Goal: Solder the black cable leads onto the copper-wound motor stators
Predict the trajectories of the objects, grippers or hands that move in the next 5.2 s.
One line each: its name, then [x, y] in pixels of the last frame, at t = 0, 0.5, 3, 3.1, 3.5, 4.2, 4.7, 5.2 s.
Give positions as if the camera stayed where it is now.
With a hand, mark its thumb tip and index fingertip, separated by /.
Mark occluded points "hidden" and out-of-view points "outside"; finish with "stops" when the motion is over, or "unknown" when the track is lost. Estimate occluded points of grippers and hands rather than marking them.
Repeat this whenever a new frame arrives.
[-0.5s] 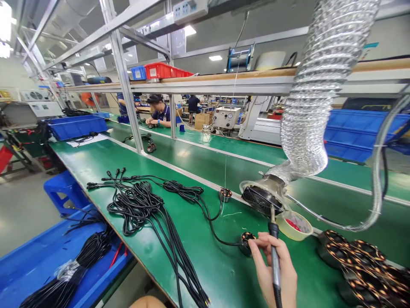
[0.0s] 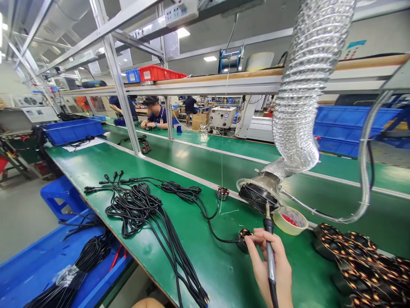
grey soldering iron: [270, 252] [272, 253] [271, 253] [271, 253] [272, 253] [273, 257] [276, 261] [272, 260]
copper-wound motor stator: [245, 239] [247, 240] [247, 237] [247, 237] [248, 239] [253, 245] [252, 239] [248, 235]
coiled black cable with split leads: [181, 191] [181, 191] [181, 191] [181, 191] [181, 191] [193, 196] [193, 192] [190, 188]
right hand: [248, 239]/[255, 237] [252, 237]/[256, 237] [251, 238]/[255, 237] [251, 238]/[256, 237] [252, 237]/[256, 237] [258, 245]/[260, 242] [255, 241]/[259, 243] [250, 241]/[254, 242]

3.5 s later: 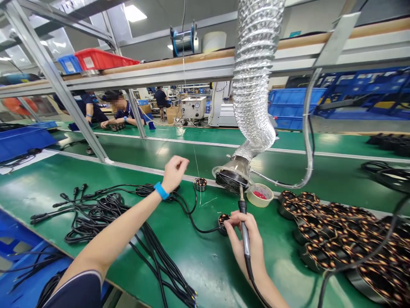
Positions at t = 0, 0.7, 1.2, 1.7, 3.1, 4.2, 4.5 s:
grey soldering iron: [245, 231] [246, 234] [249, 237] [246, 237] [243, 240] [236, 241] [240, 240]
coiled black cable with split leads: [149, 191] [167, 197] [165, 192] [160, 188] [163, 190] [163, 191] [170, 193]
left hand: [184, 163]/[187, 165] [217, 208]/[218, 213] [216, 226]/[224, 221] [215, 220]/[223, 221] [218, 225]/[218, 231] [218, 242]/[218, 247] [220, 233]/[218, 239]
right hand: [227, 221]/[230, 220] [233, 226]/[234, 224] [230, 224]/[233, 225] [226, 225]/[230, 225] [224, 228]/[226, 225] [216, 234]/[218, 226] [223, 230]/[225, 225]

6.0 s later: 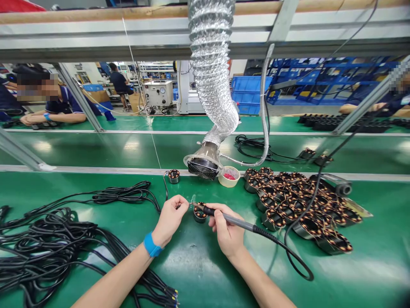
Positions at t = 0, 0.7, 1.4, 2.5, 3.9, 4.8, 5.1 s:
grey soldering iron: [229, 218] [231, 219] [208, 213] [239, 215] [239, 217] [205, 216] [204, 218]
right hand: [216, 208]/[206, 207] [219, 209]/[209, 206] [200, 207]/[193, 192] [221, 206]/[214, 205] [222, 207]/[213, 209] [198, 209]/[191, 196] [201, 212]/[191, 198]

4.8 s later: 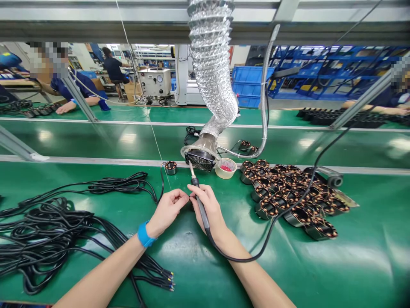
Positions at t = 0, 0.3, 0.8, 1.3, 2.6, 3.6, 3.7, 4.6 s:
grey soldering iron: [201, 205] [201, 207] [202, 208] [207, 205] [232, 213] [237, 212] [237, 212] [227, 211]
right hand: [195, 198]/[187, 185] [197, 201]/[188, 188] [196, 202]/[188, 191] [199, 201]/[195, 188] [215, 202]/[207, 208] [220, 200]/[211, 205] [221, 199]/[211, 204] [212, 197]/[205, 196]

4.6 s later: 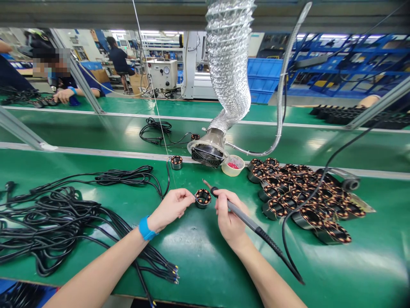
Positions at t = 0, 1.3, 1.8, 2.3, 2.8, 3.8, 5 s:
grey soldering iron: [236, 210] [210, 201] [209, 202] [212, 200] stops
right hand: [221, 195]/[213, 193] [200, 202]/[197, 186] [200, 200]/[197, 186] [200, 199]/[200, 186] stops

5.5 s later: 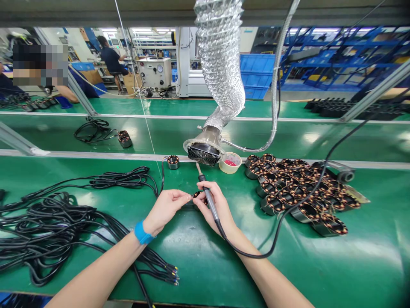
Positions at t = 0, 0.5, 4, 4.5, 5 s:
grey soldering iron: [209, 198] [215, 202] [249, 215] [245, 203] [235, 198]
copper-wound motor stator: [199, 199] [199, 201] [176, 135] [168, 134] [168, 134]
copper-wound motor stator: [173, 162] [173, 162] [169, 131] [160, 129] [160, 129]
coiled black cable with split leads: [120, 180] [121, 180] [140, 116] [140, 124] [140, 124]
left hand: [194, 194]/[192, 201] [184, 187]/[182, 201] [152, 134]/[148, 137] unknown
right hand: [197, 198]/[198, 186] [206, 193]/[205, 184] [245, 207]/[239, 199] [239, 194]/[233, 186] [231, 187]/[228, 180]

